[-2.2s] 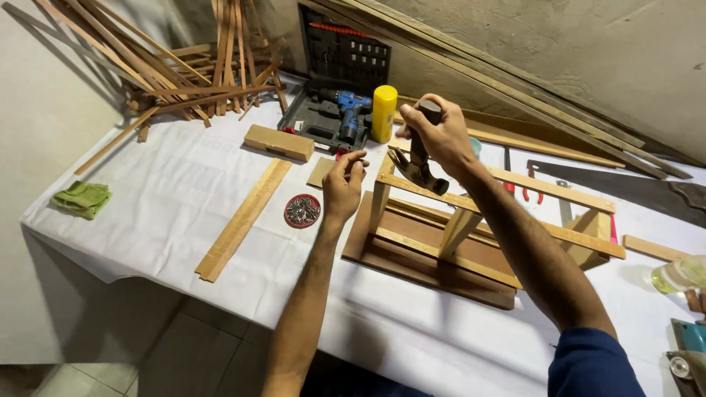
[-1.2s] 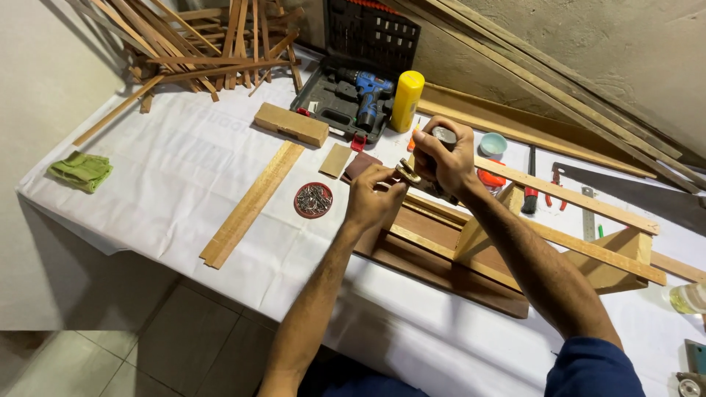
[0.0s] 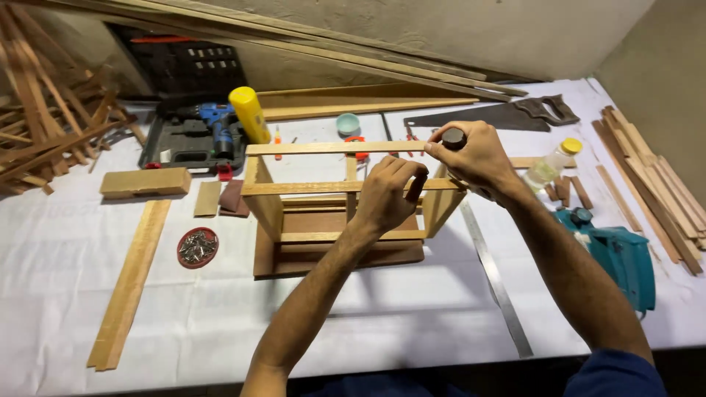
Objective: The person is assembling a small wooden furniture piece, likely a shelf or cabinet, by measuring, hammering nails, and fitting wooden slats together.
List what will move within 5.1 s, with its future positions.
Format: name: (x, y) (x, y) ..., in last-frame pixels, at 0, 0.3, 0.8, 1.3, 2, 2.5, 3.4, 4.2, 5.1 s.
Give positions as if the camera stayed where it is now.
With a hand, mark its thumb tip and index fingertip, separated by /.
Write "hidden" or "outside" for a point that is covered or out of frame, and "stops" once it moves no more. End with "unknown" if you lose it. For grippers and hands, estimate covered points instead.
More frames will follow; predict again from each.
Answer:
claw hammer: (458, 154) (515, 184) (504, 200) (504, 199) (475, 183) (474, 184) (327, 174) (307, 171) (321, 173)
thin wooden slat: (353, 186) (354, 181) (348, 178) (350, 177) (340, 168) (337, 173) (343, 173) (345, 165) (368, 161)
wooden shelf frame: (351, 198) (351, 198) (351, 198) (351, 198) (339, 187) (333, 196) (345, 202) stops
left hand: (421, 177)/(421, 175) (457, 180)/(455, 173) (450, 183)/(449, 179) (453, 181)/(452, 177) (429, 167)/(425, 164) (427, 168)/(423, 164) (190, 181)/(197, 180) (205, 164)/(212, 160) (244, 206)/(246, 199)
right hand: (428, 147)/(432, 146) (484, 158)/(487, 155) (471, 176)/(471, 177) (473, 173)/(472, 173) (449, 150)/(451, 142) (444, 151)/(445, 139) (264, 183)/(270, 172) (258, 171)/(254, 164) (271, 168)/(261, 162)

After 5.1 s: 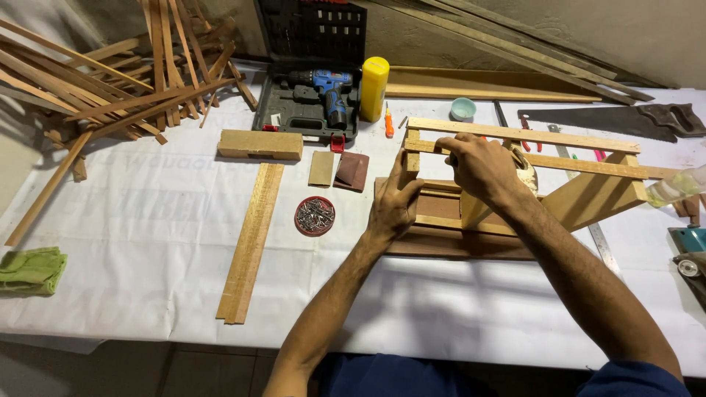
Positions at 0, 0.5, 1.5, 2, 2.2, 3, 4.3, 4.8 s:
claw hammer: (516, 168) (522, 178) (522, 183) (530, 168) (486, 153) (475, 152) (463, 154) (459, 155)
thin wooden slat: (538, 160) (529, 165) (533, 171) (529, 173) (538, 181) stops
small metal nail: hidden hidden hidden hidden hidden (437, 165) (416, 171) (416, 172)
left hand: (418, 189)/(422, 184) (413, 191)/(417, 186) (412, 162)/(409, 154) (434, 166)/(432, 160) (464, 174)/(465, 172) (439, 158)/(435, 153) (411, 172)/(406, 169) (412, 174)/(411, 169)
right hand: (454, 155)/(441, 146) (456, 158)/(444, 157) (454, 165)/(443, 161) (497, 125)/(510, 91) (507, 105)/(506, 88) (466, 164)/(470, 173) (465, 160)/(467, 175) (464, 163)/(459, 168)

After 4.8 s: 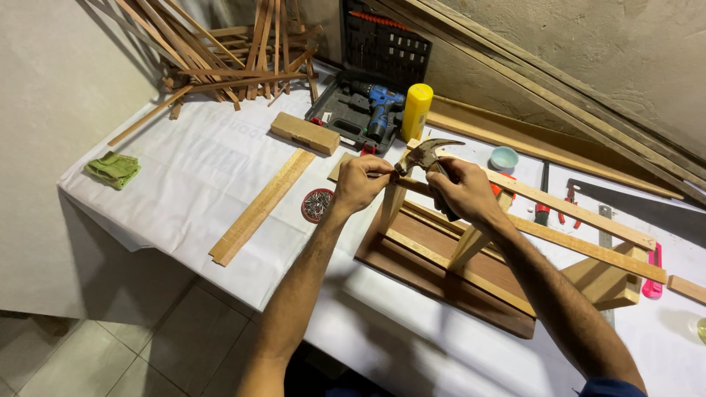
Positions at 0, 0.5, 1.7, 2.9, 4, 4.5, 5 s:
claw hammer: (430, 165) (423, 154) (439, 169) (427, 158) (413, 165) (415, 165) (418, 159)
left hand: (392, 173)/(394, 170) (398, 178)/(394, 175) (401, 183)/(377, 165) (405, 179)/(381, 179) (402, 179)/(383, 184) stops
right hand: (430, 173)/(429, 178) (421, 168)/(421, 163) (430, 192)/(444, 170) (425, 173)/(426, 158) (415, 175)/(419, 158) (418, 177)/(419, 167) (414, 178)/(417, 159)

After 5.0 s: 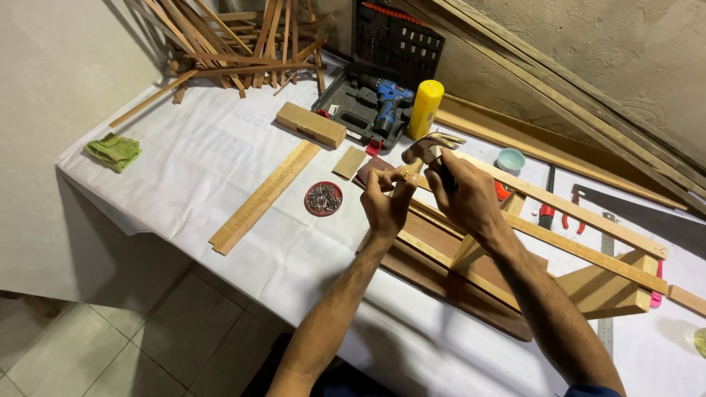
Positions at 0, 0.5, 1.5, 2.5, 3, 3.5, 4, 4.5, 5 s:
claw hammer: (434, 157) (441, 159) (331, 186) (323, 178) (323, 177) (328, 177) (331, 158) (365, 161) (498, 187)
small metal nail: hidden hidden hidden hidden hidden hidden (312, 168) (345, 170) (472, 194)
left hand: (413, 177)/(393, 184) (417, 187)/(391, 177) (301, 200)/(296, 197) (310, 189)/(310, 188) (312, 190)/(310, 189) (313, 190)/(316, 184) (311, 169)/(312, 167) (344, 173)/(345, 171) (464, 198)/(467, 187)
right hand: (429, 176)/(433, 157) (436, 174)/(441, 160) (324, 202)/(335, 194) (320, 191)/(329, 178) (320, 189)/(329, 175) (326, 190)/(334, 175) (317, 170)/(329, 161) (347, 175)/(363, 164) (471, 207)/(483, 198)

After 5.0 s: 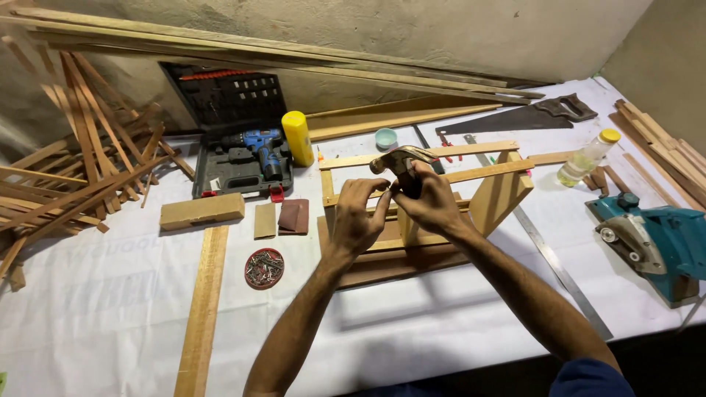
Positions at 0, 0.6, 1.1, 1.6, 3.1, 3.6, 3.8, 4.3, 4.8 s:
claw hammer: (404, 171) (456, 155) (461, 158) (461, 158) (449, 161) (451, 162) (466, 155) (459, 171) (462, 166)
small metal nail: (390, 187) hidden hidden hidden (433, 186) stops
left hand: (387, 195)/(383, 185) (434, 204)/(429, 184) (436, 201)/(431, 186) (439, 200)/(430, 188) (432, 190)/(427, 188) (424, 192)/(424, 187) (425, 193)/(425, 189) (431, 193)/(428, 187) (433, 192)/(428, 188)
right hand: (395, 197)/(399, 186) (451, 177)/(452, 165) (454, 177)/(455, 165) (453, 180)/(456, 165) (439, 187)/(441, 177) (452, 172)/(447, 172) (465, 162)/(458, 162) (463, 182)/(459, 173) (464, 182)/(459, 176)

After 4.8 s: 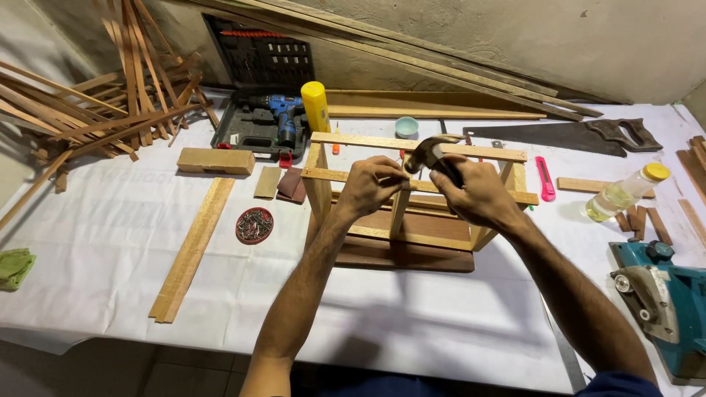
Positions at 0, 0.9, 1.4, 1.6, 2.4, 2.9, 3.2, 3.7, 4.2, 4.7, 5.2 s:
claw hammer: (438, 161) (430, 165) (434, 161) (429, 165) (435, 159) (430, 160) (430, 159) (427, 172) (482, 165) (480, 160) (512, 158)
thin wooden slat: (419, 185) (419, 185) (419, 185) (419, 185) (419, 185) (419, 185) (419, 185) (419, 185) (415, 186) (391, 172) (372, 183)
wooden shelf frame: (400, 203) (400, 203) (400, 203) (400, 203) (400, 203) (400, 203) (400, 203) (400, 203) (400, 202) (384, 191) (369, 194)
left hand: (408, 184)/(406, 178) (405, 184)/(404, 177) (404, 184)/(386, 167) (405, 184)/(387, 169) (401, 183)/(384, 169) (402, 189)/(384, 173) (402, 186)/(385, 172) (403, 188)/(388, 174) (410, 189)/(406, 167) (390, 168)/(383, 166) (379, 182)/(382, 165)
right hand: (434, 178)/(436, 172) (430, 183)/(434, 176) (432, 180)/(435, 173) (433, 177)/(434, 176) (432, 182)/(429, 175) (428, 181)/(430, 176) (433, 183)/(432, 179) (428, 186)/(433, 189) (467, 184)/(487, 176) (466, 176)/(480, 171) (489, 173)/(506, 171)

